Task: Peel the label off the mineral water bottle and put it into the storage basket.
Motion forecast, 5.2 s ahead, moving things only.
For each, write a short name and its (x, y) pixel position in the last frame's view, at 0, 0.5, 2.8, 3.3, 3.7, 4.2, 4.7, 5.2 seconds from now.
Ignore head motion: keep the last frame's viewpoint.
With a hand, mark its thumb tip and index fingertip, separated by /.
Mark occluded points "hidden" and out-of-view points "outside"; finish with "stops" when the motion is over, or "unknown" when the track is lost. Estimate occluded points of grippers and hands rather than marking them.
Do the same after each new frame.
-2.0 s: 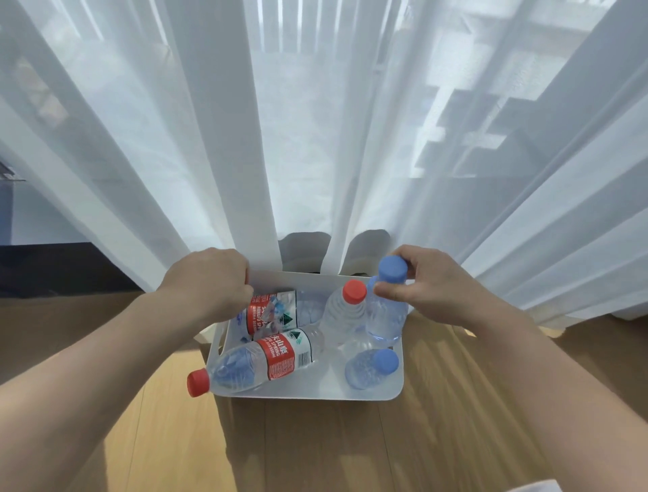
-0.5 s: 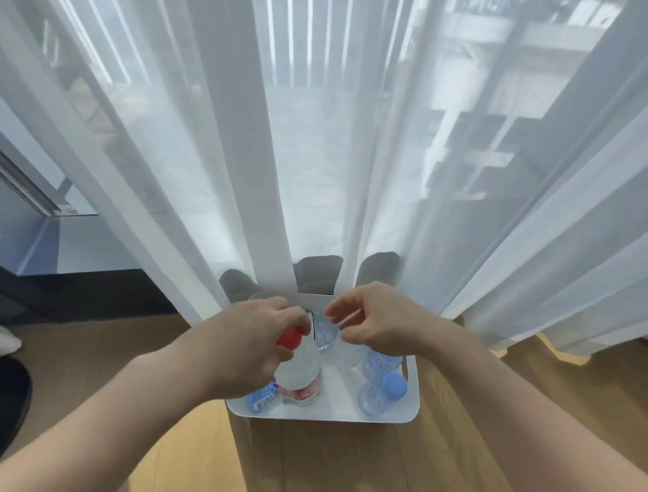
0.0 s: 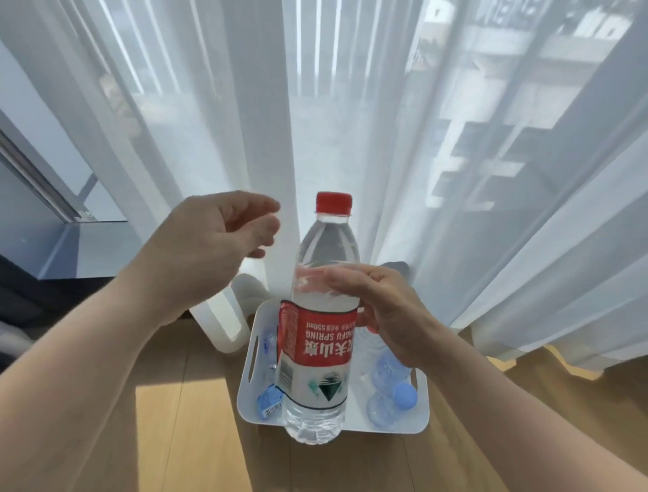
clear water bottle with red cap: (322, 320) (377, 264) hidden (369, 297) (402, 280) (388, 287) (356, 348) (355, 393)
red and white bottle label: (316, 353) (369, 290) hidden hidden hidden (273, 342) (273, 380) (285, 391)
left hand: (279, 215)/(287, 203) (350, 272)/(351, 272) unknown
right hand: (323, 282)/(306, 280) (395, 194)/(358, 221) unknown

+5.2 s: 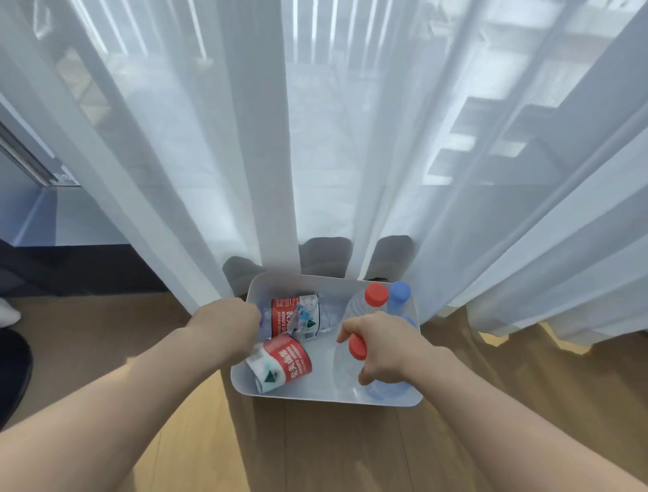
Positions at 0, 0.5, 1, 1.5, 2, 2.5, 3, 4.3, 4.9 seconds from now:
ribbed water bottle with blue logo cap: (324, 317) (324, 317) (324, 317) (324, 317) (309, 321) (306, 299) (326, 276) (318, 289) (310, 310)
crumpled red and white bottle label: (295, 317) (295, 317) (295, 317) (295, 317) (295, 317) (286, 311) (306, 322) (264, 339) (264, 339)
left hand: (247, 333)/(250, 327) (262, 315)/(261, 309) (232, 275)/(239, 256) (197, 282)/(195, 256) (177, 284)/(179, 252) (207, 285)/(212, 257) (315, 295)/(311, 269) (267, 290)/(266, 267) (263, 287)/(267, 267)
right hand: (362, 376)/(337, 335) (337, 295)/(332, 285) (339, 292)/(327, 291) (336, 317)/(337, 308) (324, 332)/(308, 297) (310, 319)/(310, 285) (337, 296)/(337, 252) (322, 302)/(324, 263) (334, 307)/(332, 282)

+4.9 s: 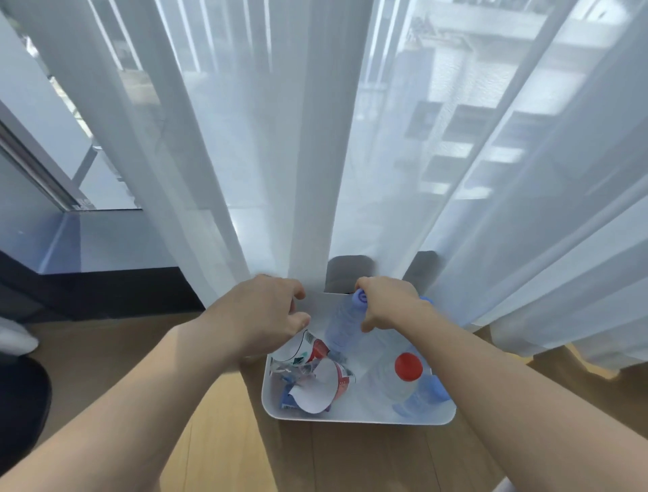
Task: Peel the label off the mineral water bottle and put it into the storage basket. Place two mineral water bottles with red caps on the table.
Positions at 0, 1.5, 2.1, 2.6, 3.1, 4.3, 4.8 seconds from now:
clear water bottle with red cap: (393, 376) (411, 303) (445, 484) hidden hidden hidden hidden
clear water bottle with red cap: hidden (480, 222) (601, 307) hidden hidden hidden hidden
left hand: (312, 306)/(309, 285) (384, 206)/(412, 223) unknown
right hand: (368, 321)/(363, 296) (528, 144)/(469, 161) unknown

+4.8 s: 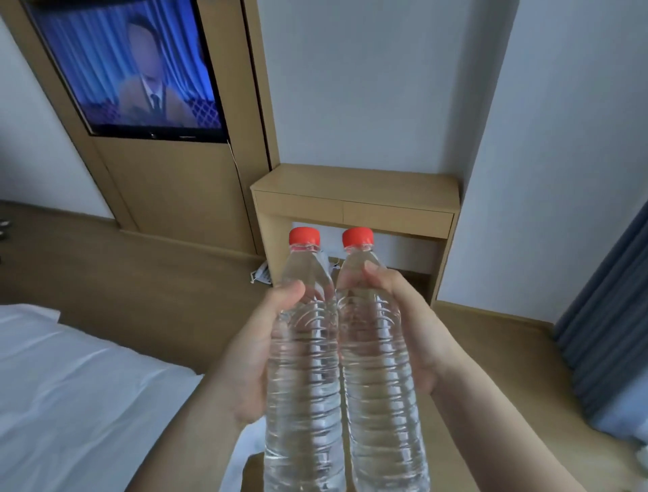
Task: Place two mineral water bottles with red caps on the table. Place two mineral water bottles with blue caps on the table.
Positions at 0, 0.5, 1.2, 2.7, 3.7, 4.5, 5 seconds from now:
clear water bottle with red cap: (304, 370) (276, 203) (277, 150) (336, 141) (333, 131) hidden hidden
clear water bottle with red cap: (378, 365) (310, 193) (293, 144) (345, 137) (341, 131) hidden hidden
left hand: (354, 305)/(347, 323) (285, 162)/(291, 173) (280, 134)/(288, 137) (339, 142)/(338, 136) (338, 130)/(334, 127) (433, 158)/(432, 159) (513, 220)/(511, 218)
right hand: (359, 271)/(340, 295) (300, 150)/(291, 162) (293, 126)/(291, 131) (343, 136)/(347, 133) (349, 132)/(360, 131) (435, 174)/(438, 172) (499, 246)/(503, 243)

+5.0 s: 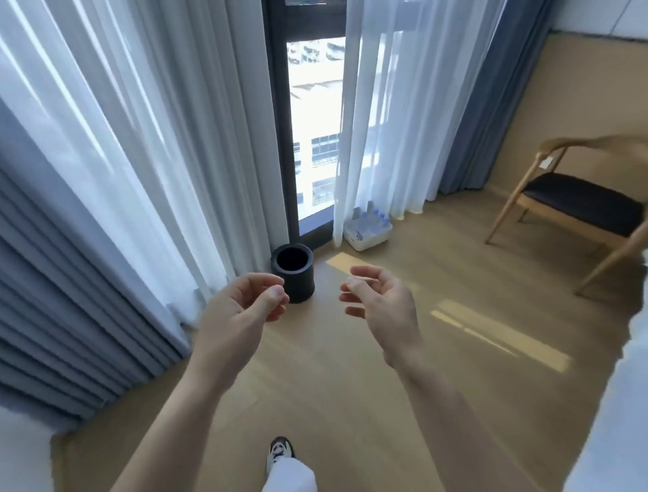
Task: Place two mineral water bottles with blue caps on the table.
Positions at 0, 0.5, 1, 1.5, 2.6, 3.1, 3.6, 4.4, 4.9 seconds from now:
ribbed water bottle with blue logo cap: hidden (362, 222) (362, 222) (362, 222) (362, 222) (362, 222) (362, 222) (365, 207) (383, 163)
smooth water bottle with blue cap: hidden (374, 219) (374, 219) (374, 219) (374, 219) (374, 219) (374, 219) (375, 203) (391, 166)
left hand: (278, 286)/(286, 284) (283, 173)/(288, 172) (314, 119)/(318, 117) (377, 108)/(381, 106) (377, 102)/(379, 101) (388, 146)/(390, 144) (373, 205)/(365, 207) (367, 205)/(361, 204) (377, 155)/(379, 157)
right hand: (350, 278)/(349, 271) (354, 174)/(351, 180) (370, 127)/(366, 129) (424, 120)/(421, 119) (407, 113)/(405, 114) (406, 149)/(403, 148) (383, 199)/(381, 200) (374, 201)/(374, 201) (385, 155)/(382, 165)

